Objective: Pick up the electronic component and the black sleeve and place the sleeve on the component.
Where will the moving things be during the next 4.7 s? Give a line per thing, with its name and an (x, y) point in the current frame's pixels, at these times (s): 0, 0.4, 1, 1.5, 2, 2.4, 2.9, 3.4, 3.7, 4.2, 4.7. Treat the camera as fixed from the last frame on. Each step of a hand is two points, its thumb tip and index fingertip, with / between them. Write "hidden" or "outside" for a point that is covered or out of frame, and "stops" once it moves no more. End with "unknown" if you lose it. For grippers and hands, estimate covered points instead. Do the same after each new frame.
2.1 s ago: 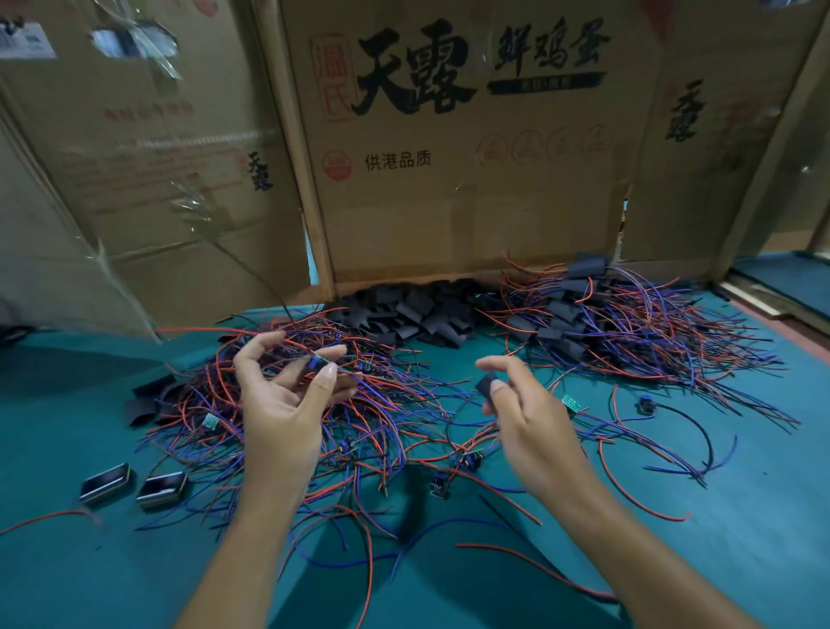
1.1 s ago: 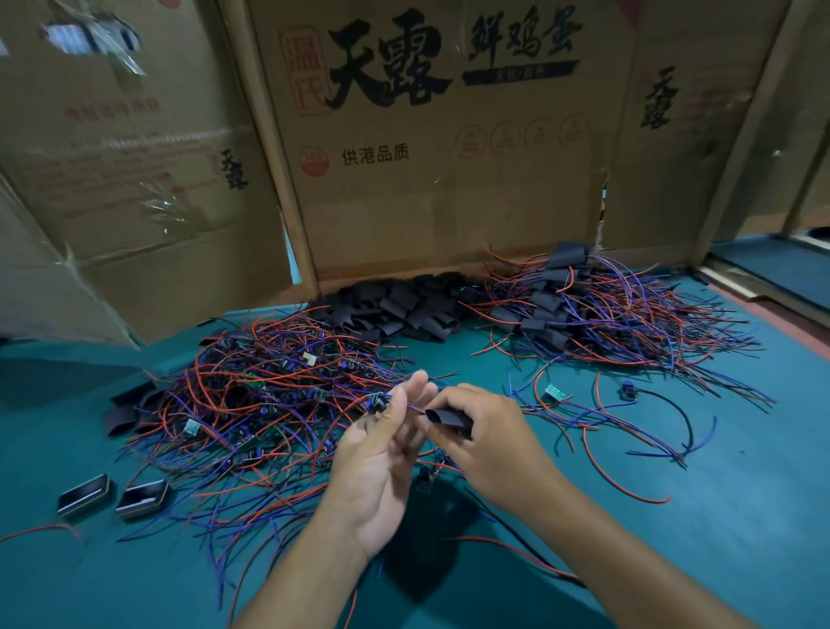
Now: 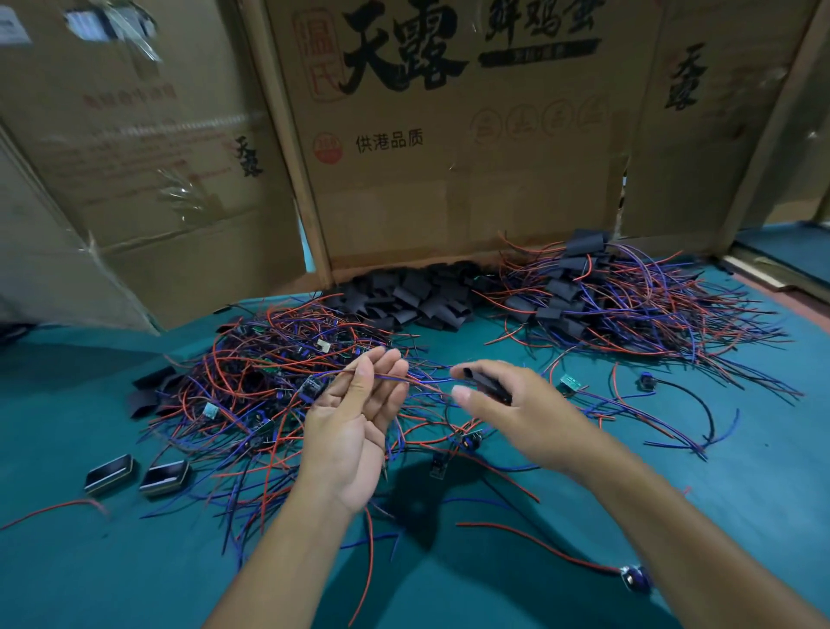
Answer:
small circuit board with wires: (311, 388) (309, 385) (318, 381) (320, 382) (308, 379) (365, 399) (398, 397) (438, 409) (443, 400) (442, 410) (448, 408)
black sleeve: (489, 384) (478, 376) (487, 394) (478, 409) (464, 417) (457, 414) (479, 401) (464, 411) stops
left hand: (368, 364)/(387, 351) (361, 360)/(379, 346) (369, 362)/(389, 350) (379, 365)/(397, 356) (367, 361)/(386, 353) (428, 381)/(443, 369) (411, 382)/(393, 357) (435, 400)/(428, 402) (433, 399)/(439, 397) (443, 410)/(440, 409) (438, 406)/(449, 418)
right hand: (452, 389)/(447, 378) (468, 384)/(440, 381) (456, 411)/(457, 397) (447, 442)/(440, 393) (433, 453)/(432, 398) (417, 427)/(435, 403) (449, 400)/(473, 399) (436, 427)/(449, 394) (440, 424)/(442, 381) (429, 433)/(429, 388) (444, 423)/(451, 404)

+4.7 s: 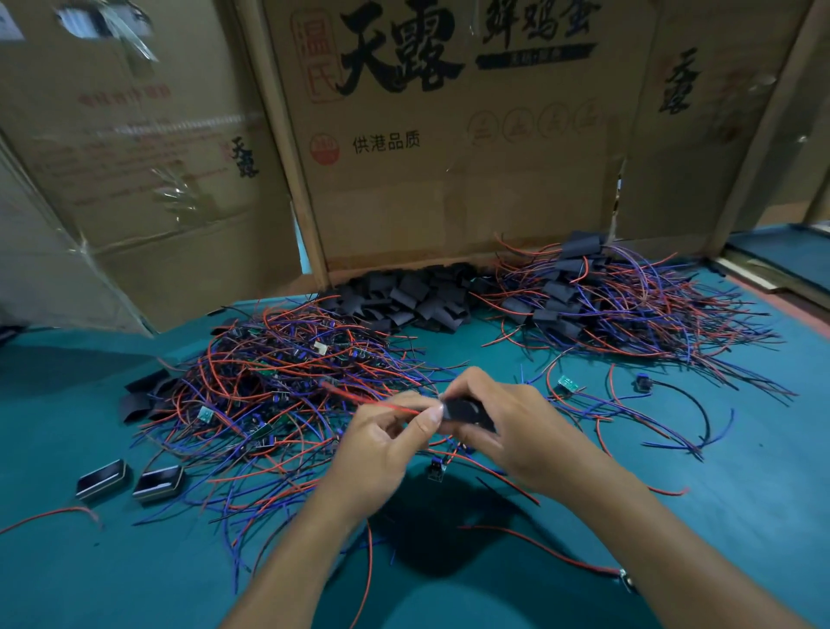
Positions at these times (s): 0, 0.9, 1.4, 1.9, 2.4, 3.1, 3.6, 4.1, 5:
black sleeve: (466, 412) (435, 395) (440, 401) (492, 312) hidden hidden hidden hidden hidden
black sleeve: hidden hidden hidden hidden hidden hidden (419, 365) (459, 395) (512, 345)
left hand: (437, 408)/(449, 421) (409, 378)/(424, 412) (405, 376)/(425, 391) (412, 390)/(408, 416) (401, 393)/(390, 422) (400, 394)/(390, 426) (452, 424)/(409, 347) (429, 408)/(409, 363) (290, 336)/(264, 351)
right hand: (443, 425)/(451, 406) (444, 400)/(435, 399) (437, 425)/(435, 400) (484, 319)/(502, 315) (482, 260)/(490, 261) (461, 304)/(464, 307) (426, 362)/(431, 361) (457, 392)/(450, 387) (514, 339)/(497, 333)

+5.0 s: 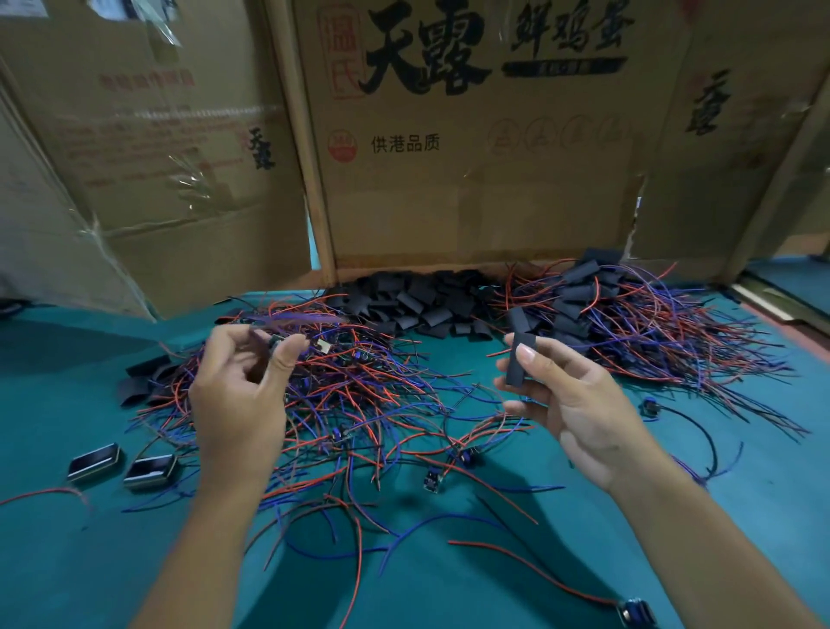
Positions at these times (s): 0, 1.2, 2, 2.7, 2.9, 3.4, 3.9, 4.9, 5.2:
small circuit board with wires: (275, 345) (307, 356) (307, 356) (303, 354) (304, 354) (391, 388) (430, 402) (431, 410) hidden
black sleeve: (520, 359) (432, 436) (445, 432) (449, 427) (446, 427) (457, 415) (462, 412) (456, 414) (448, 418)
left hand: (295, 333)/(267, 346) (285, 339)/(324, 348) (287, 337)/(319, 347) (283, 332)/(316, 345) (285, 333)/(315, 343) (380, 365)/(396, 378) (422, 396)/(423, 405) (434, 415)/(422, 429) (436, 423)/(426, 439)
right hand: (523, 354)/(505, 346) (430, 461)/(419, 436) (447, 447)/(426, 418) (454, 444)/(435, 419) (453, 451)/(437, 420) (439, 434)/(444, 401) (449, 432)/(449, 393) (448, 429)/(442, 391) (444, 431)/(436, 395)

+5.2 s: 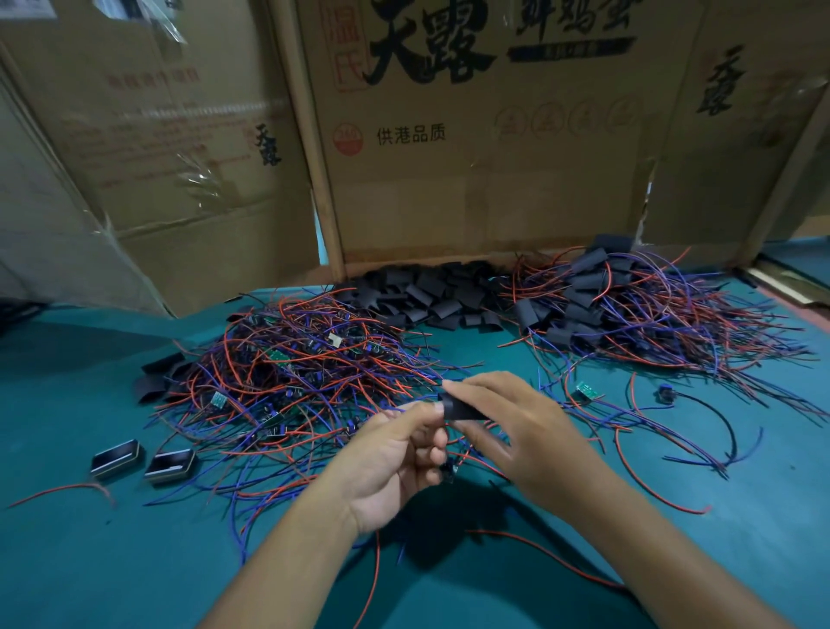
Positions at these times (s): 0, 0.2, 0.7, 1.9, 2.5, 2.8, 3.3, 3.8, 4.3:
black sleeve: (463, 407) (462, 411) (504, 299) hidden hidden hidden hidden hidden hidden
small circuit board with wires: hidden hidden hidden hidden hidden hidden (334, 340) (287, 340) (288, 336)
black sleeve: hidden hidden hidden (451, 416) (475, 393) (482, 391) (492, 374) (417, 474) (398, 487)
left hand: (451, 412)/(442, 427) (454, 413)/(432, 427) (407, 371)/(392, 399) (470, 441)/(455, 389) (357, 405)/(348, 391) (365, 424)/(351, 430) (324, 339)/(353, 331) (280, 336)/(295, 345) (280, 333)/(297, 338)
right hand: (459, 419)/(450, 384) (462, 424)/(452, 386) (508, 308)/(496, 292) (447, 399)/(436, 414) (477, 389)/(455, 391) (483, 386)/(464, 390) (491, 376)/(483, 368) (411, 477)/(407, 478) (403, 481)/(365, 483)

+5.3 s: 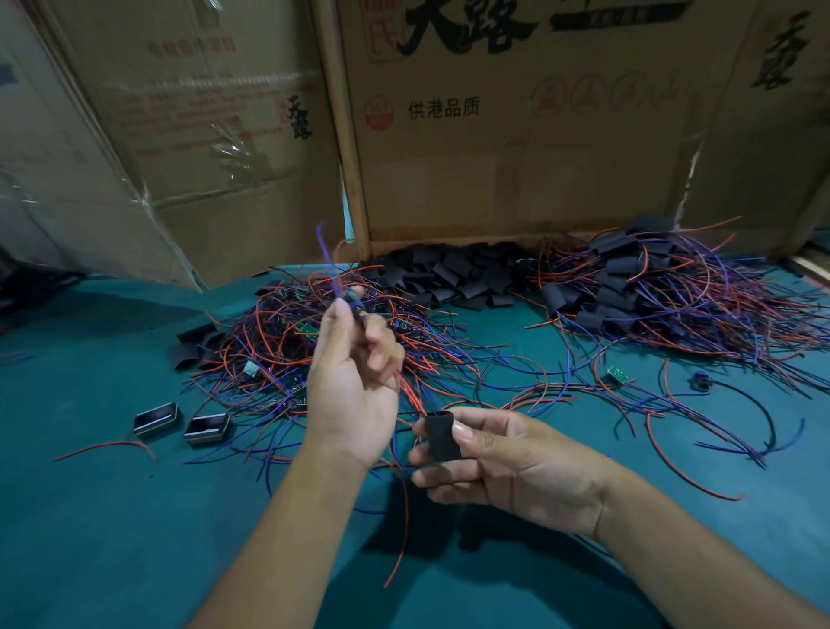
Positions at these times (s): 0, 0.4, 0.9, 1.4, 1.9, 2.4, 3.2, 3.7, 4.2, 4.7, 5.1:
small circuit board with wires: (354, 311) (445, 335) (467, 351) (469, 365) (468, 366) (472, 371) hidden hidden hidden hidden hidden
black sleeve: (442, 437) (469, 397) (485, 383) (485, 388) (485, 390) (488, 392) (484, 400) (482, 408) (596, 211) hidden hidden
left hand: (346, 302)/(360, 311) (440, 334)/(447, 323) (458, 348)/(462, 343) (471, 359)/(460, 361) (472, 369)/(456, 366) (469, 370)/(463, 369) (471, 391)/(452, 393) (481, 404)/(458, 399) (487, 401)/(482, 388) (452, 376)/(444, 381) (459, 368)/(445, 354)
right hand: (446, 431)/(410, 433) (473, 387)/(437, 396) (498, 370)/(459, 388) (495, 370)/(459, 394) (496, 370)/(459, 396) (496, 371)/(456, 401) (488, 375)/(459, 404) (474, 400)/(459, 414) (584, 210)/(591, 219) (495, 296)/(489, 294) (498, 291)/(494, 290)

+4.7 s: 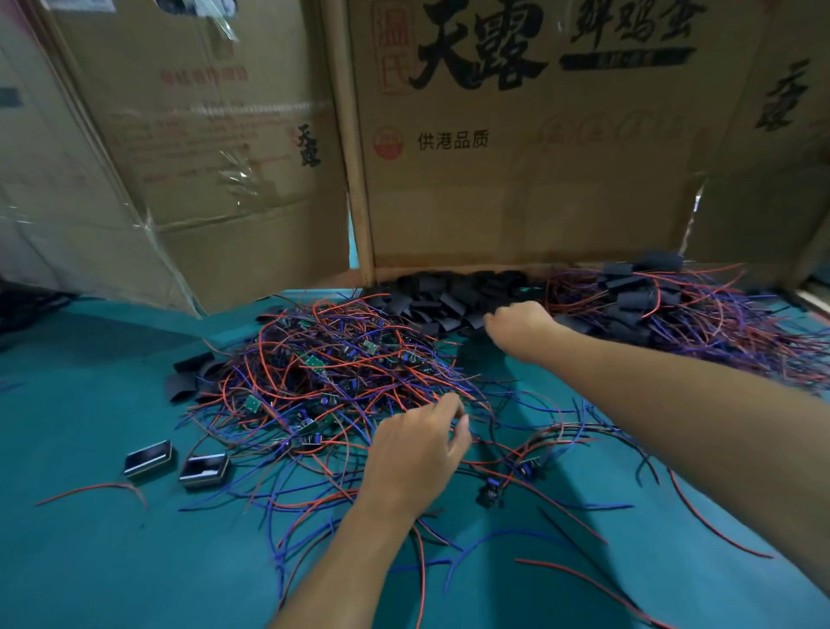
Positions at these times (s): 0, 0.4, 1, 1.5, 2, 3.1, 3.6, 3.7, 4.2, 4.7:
small circuit board with wires: hidden hidden hidden hidden (312, 329) (382, 352) (357, 344) (359, 343) (362, 343) (367, 344)
black sleeve: hidden hidden (533, 445) (544, 436) (547, 435) (557, 426) (516, 500) (505, 493) (506, 477) (515, 471)
left hand: (466, 418)/(457, 423) (474, 410)/(459, 394) (532, 466)/(530, 420) (317, 353)/(327, 346) (322, 343)/(317, 323) (381, 331)/(404, 319) (354, 326)/(372, 301) (355, 324)/(373, 300) (360, 325)/(380, 301) (366, 330)/(389, 304)
right hand: (504, 328)/(497, 326) (509, 326)/(505, 324) (544, 436)/(516, 428) (553, 426)/(519, 422) (555, 423)/(522, 423) (566, 415)/(525, 419) (528, 482)/(475, 503) (520, 482)/(464, 500) (537, 475)/(462, 479) (544, 454)/(467, 475)

